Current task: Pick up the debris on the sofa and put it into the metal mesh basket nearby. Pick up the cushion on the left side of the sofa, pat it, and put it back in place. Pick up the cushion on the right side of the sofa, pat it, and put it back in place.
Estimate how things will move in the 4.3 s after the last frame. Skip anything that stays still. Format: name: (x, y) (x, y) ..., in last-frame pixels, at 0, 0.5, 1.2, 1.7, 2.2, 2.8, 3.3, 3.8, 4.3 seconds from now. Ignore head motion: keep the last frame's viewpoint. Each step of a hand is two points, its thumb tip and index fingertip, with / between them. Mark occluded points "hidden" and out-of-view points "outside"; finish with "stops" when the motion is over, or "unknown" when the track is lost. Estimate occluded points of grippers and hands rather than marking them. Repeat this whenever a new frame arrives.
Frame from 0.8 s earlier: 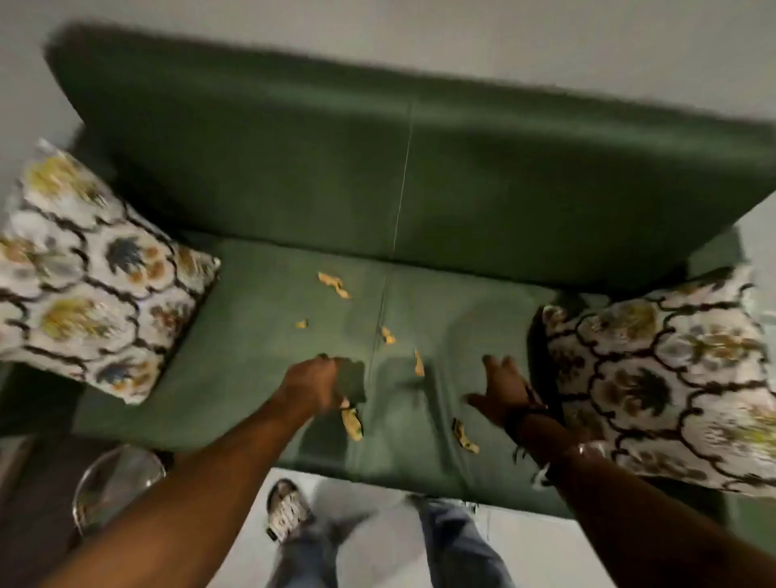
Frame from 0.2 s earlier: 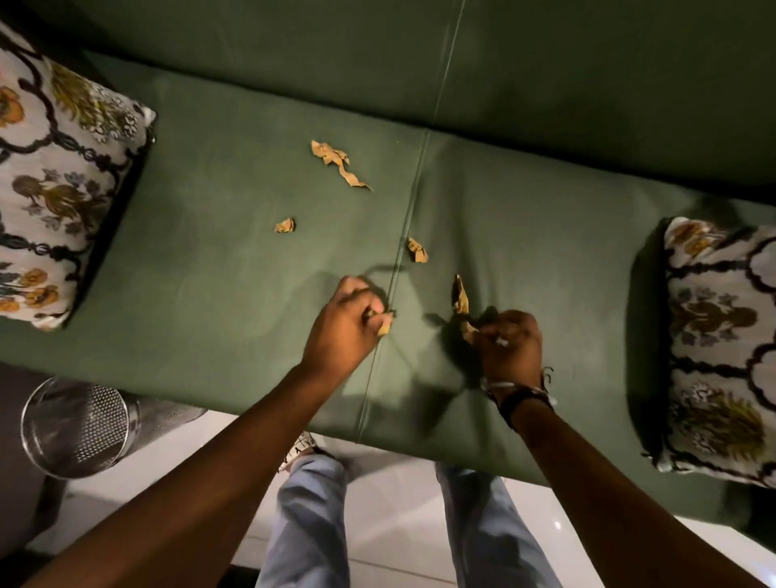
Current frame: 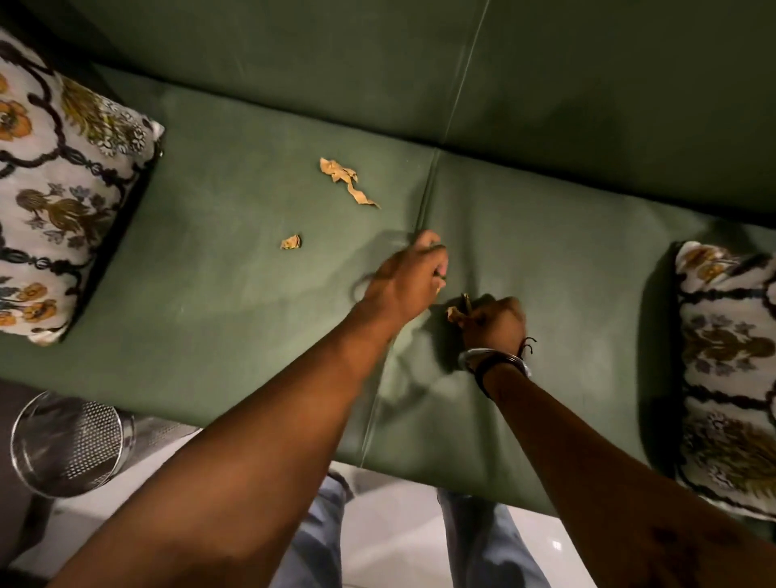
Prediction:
long twisted tan scrap: (346, 181) (346, 181) (346, 181) (327, 176) (67, 416) hidden hidden hidden hidden
tiny tan scrap: (291, 242) (291, 242) (291, 242) (310, 231) hidden hidden hidden hidden hidden
small crumpled tan scrap: (380, 298) (253, 367) hidden hidden hidden hidden hidden hidden hidden
wide tan scrap: (439, 285) (246, 375) hidden hidden hidden hidden hidden hidden hidden
curled tan scrap: (453, 314) (292, 404) hidden hidden hidden hidden hidden hidden hidden
floral patterned cushion: (61, 194) (61, 194) (61, 194) (61, 194) (61, 194) outside outside outside hidden
floral patterned cushion: (731, 376) (731, 376) (731, 376) (731, 376) (731, 376) (731, 376) (731, 376) (731, 376) outside
left hand: (434, 284)/(433, 279) (254, 367)/(252, 368) (63, 400)/(60, 393) (307, 227)/(301, 240) (39, 420)/(32, 423) outside outside (122, 61)/(61, 63) outside
right hand: (458, 312)/(467, 319) (317, 402)/(322, 409) (135, 370)/(135, 366) (351, 180)/(351, 176) (72, 414)/(96, 423) outside (33, 77)/(88, 13) (343, 168)/(405, 155) outside

